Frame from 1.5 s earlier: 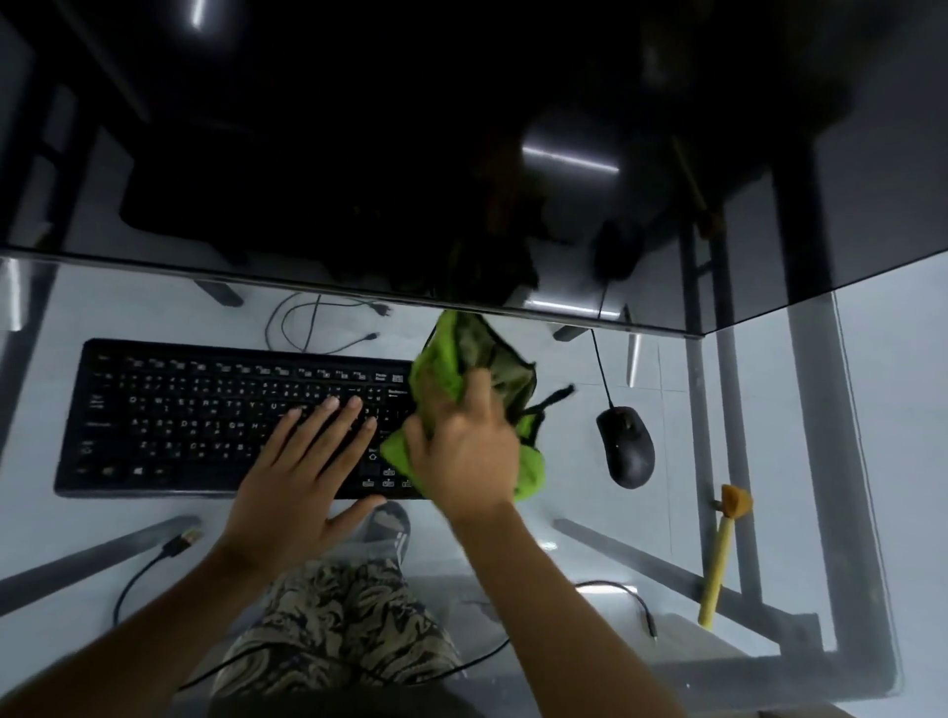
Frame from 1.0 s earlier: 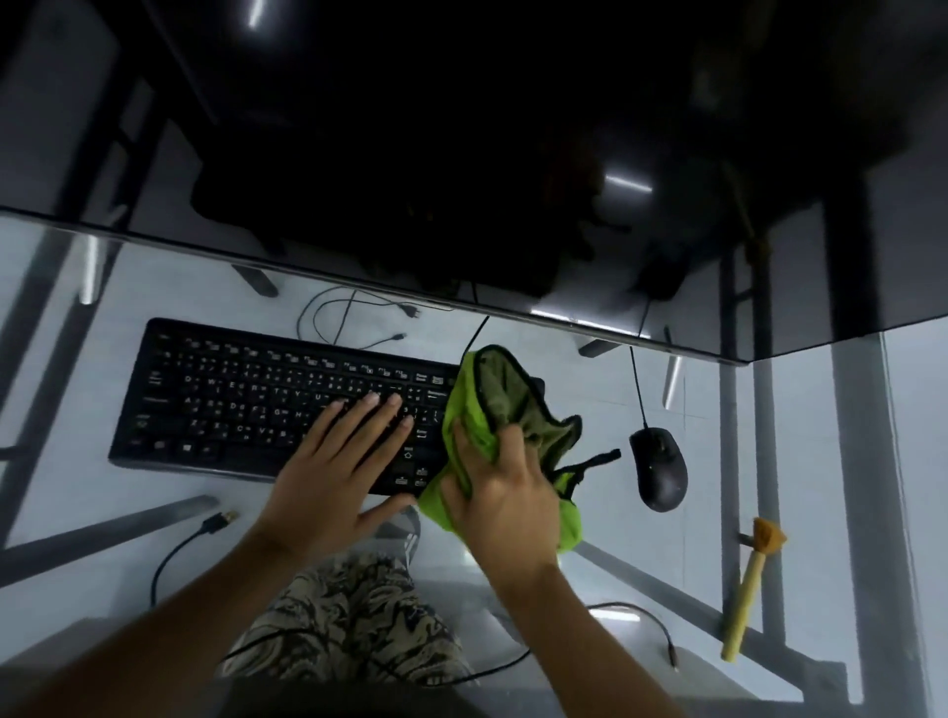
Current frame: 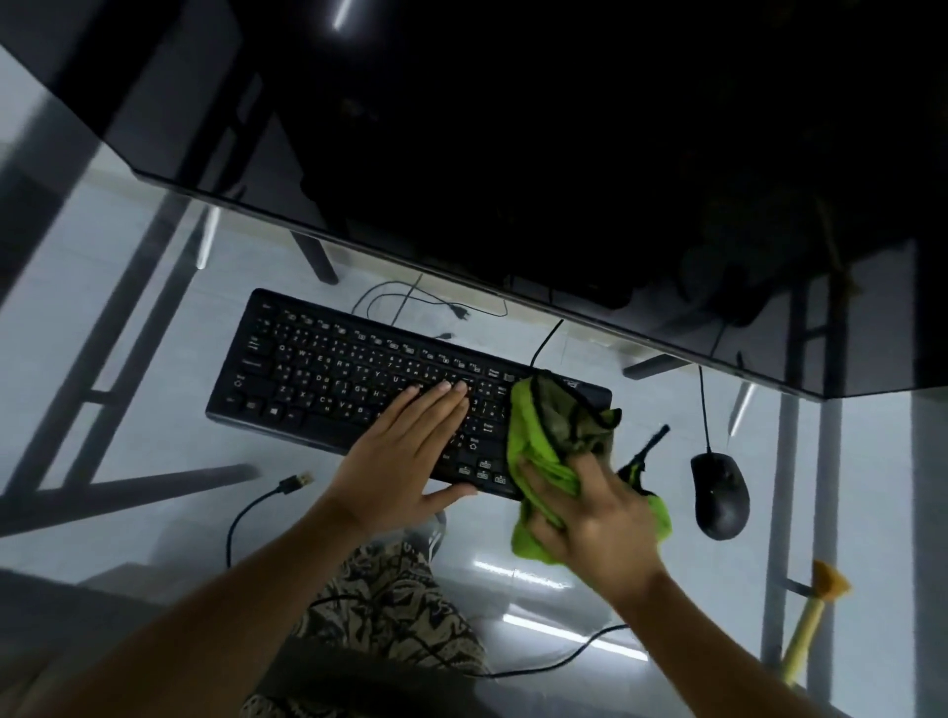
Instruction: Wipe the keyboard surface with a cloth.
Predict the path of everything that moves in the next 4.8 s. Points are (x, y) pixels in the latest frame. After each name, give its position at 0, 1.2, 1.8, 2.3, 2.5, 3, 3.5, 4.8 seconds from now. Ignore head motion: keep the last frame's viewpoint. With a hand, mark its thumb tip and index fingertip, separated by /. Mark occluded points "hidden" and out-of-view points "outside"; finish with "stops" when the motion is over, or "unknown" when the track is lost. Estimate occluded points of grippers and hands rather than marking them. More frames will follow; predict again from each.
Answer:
green cleaning cloth: (575, 462) (502, 453) (461, 409) (342, 395) (454, 420) (325, 351) (380, 369) (613, 466)
left hand: (474, 481)/(457, 392) (377, 535)/(376, 468) (367, 529)/(370, 464) (246, 471)/(233, 405) (232, 471)/(226, 402) (231, 477)/(227, 405) (265, 487)/(278, 415) (271, 483)/(282, 413)
right hand: (530, 506)/(523, 462) (443, 505)/(439, 461) (408, 418)/(424, 388) (276, 442)/(285, 402) (408, 439)/(430, 403) (260, 387)/(272, 342) (327, 355)/(350, 311) (584, 472)/(607, 436)

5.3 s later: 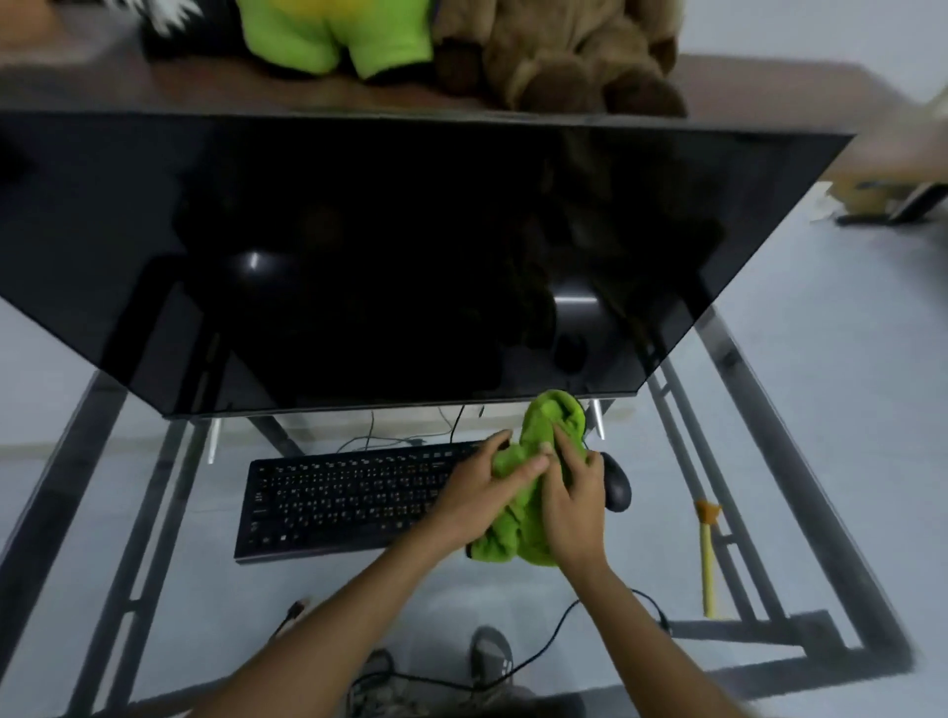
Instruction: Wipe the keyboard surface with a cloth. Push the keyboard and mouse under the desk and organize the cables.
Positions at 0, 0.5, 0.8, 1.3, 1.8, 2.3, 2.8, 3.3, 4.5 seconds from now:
green cleaning cloth: (536, 477) (707, 450) (800, 480) (717, 557) (687, 554) (654, 530) stops
black keyboard: (385, 497) (385, 497) (385, 497) (385, 497) (385, 497) (388, 493) (389, 490) (387, 435) (386, 432)
black wired mouse: (615, 483) (615, 483) (615, 483) (615, 483) (615, 483) (615, 483) (615, 483) (615, 483) (585, 451)
left hand: (549, 462)/(525, 435) (673, 365)/(680, 387) (728, 393)/(731, 416) (659, 504)/(639, 495) (656, 581)/(642, 547) (398, 495)/(354, 445) (308, 543)/(244, 499) (317, 470)/(258, 436) (504, 514)/(498, 471)
right hand: (548, 447)/(551, 419) (714, 418)/(730, 371) (790, 431)/(764, 422) (723, 551)/(751, 523) (687, 570)/(696, 542) (481, 531)/(505, 452) (463, 531)/(520, 474) (459, 459)/(509, 411) (580, 469)/(602, 444)

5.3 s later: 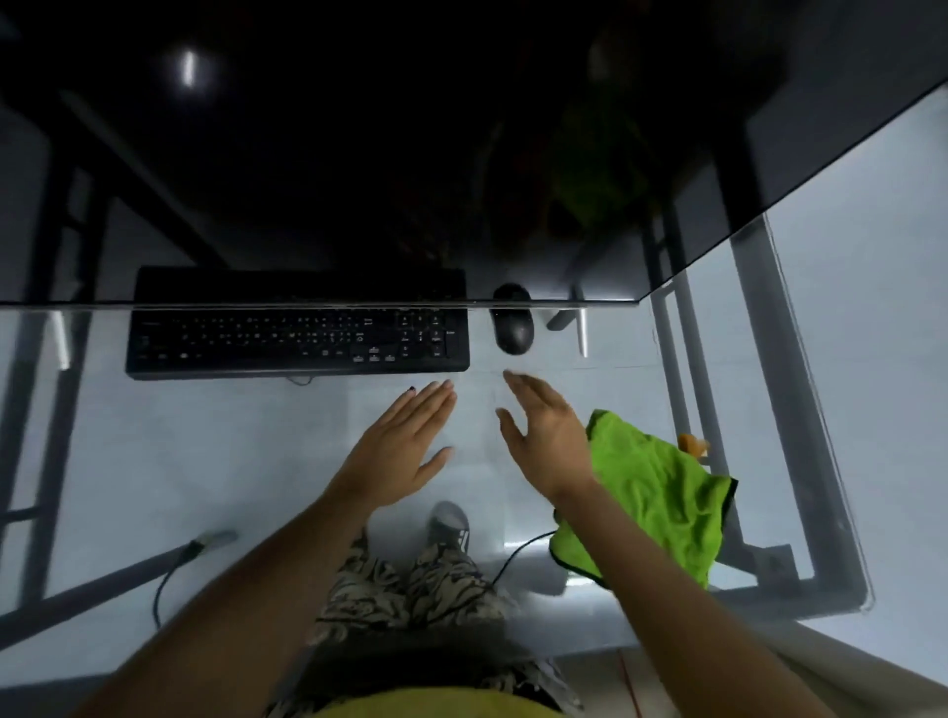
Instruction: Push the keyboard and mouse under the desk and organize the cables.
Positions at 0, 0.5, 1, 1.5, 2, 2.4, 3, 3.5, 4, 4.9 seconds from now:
black USB cable: (452, 610) (417, 582) (341, 378) (278, 276) (425, 298) outside (341, 91) outside (276, 60) (322, 118)
left hand: (450, 445)/(447, 396) (379, 494)/(369, 414) (210, 388)/(251, 412) outside outside unknown
right hand: (500, 409)/(508, 368) (510, 603)/(513, 587) (255, 276)/(213, 261) outside/(62, 451) unknown

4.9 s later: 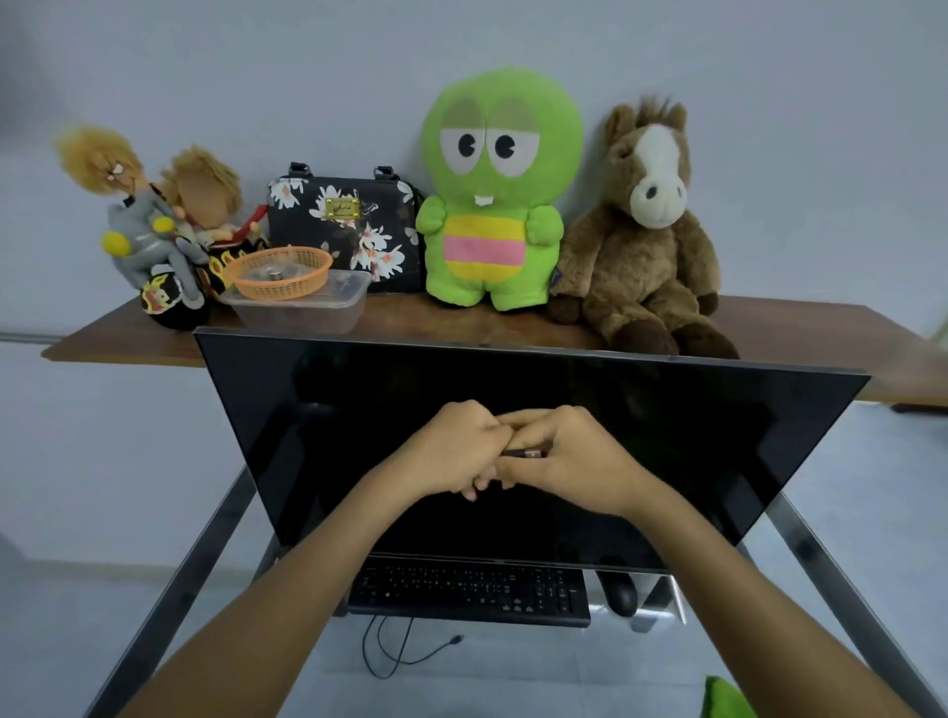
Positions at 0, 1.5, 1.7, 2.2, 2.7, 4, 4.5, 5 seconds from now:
green cleaning cloth: (724, 700) (724, 700) (724, 700) (724, 700) (724, 700) outside (735, 589) (828, 568)
black USB cable: (518, 452) (573, 437) (602, 493) (631, 637) (633, 640) (650, 656) stops
small yellow brush: outside outside outside outside outside hidden outside (854, 617)
left hand: (504, 435)/(501, 479) (546, 432)/(561, 412) (568, 486)/(575, 477) (603, 643)/(602, 635) (605, 649)/(596, 622) (813, 659)/(807, 654) (685, 528)/(681, 511) (738, 496)/(734, 480)
right hand: (487, 471)/(492, 480) (586, 412)/(582, 418) (616, 475)/(614, 484) (643, 641)/(645, 651) (642, 633)/(648, 620) (892, 704)/(889, 694) outside (864, 625)/(867, 619)

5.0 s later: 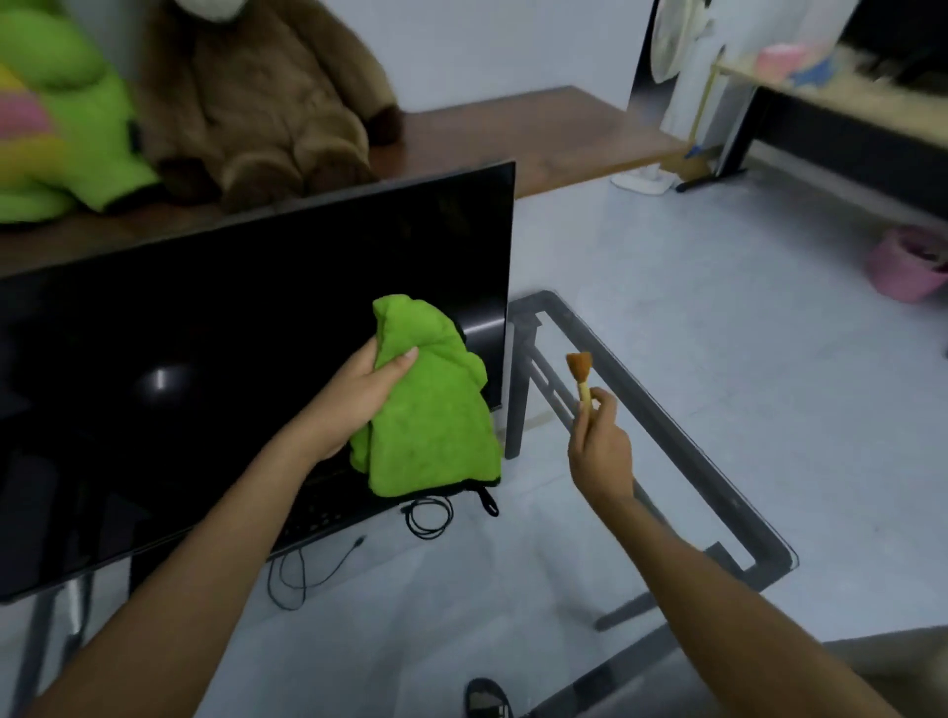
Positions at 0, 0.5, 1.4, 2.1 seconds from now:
green cleaning cloth: (428, 403) (517, 79) (493, 128) (483, 132)
small yellow brush: (585, 397) (701, 2) (592, 61) (564, 116)
left hand: (418, 343)/(424, 325) (483, 7)/outside (522, 143)/(480, 107) (520, 163)/(481, 123)
right hand: (580, 405)/(587, 396) (687, 7)/outside (594, 71)/(588, 59) (562, 115)/(572, 112)

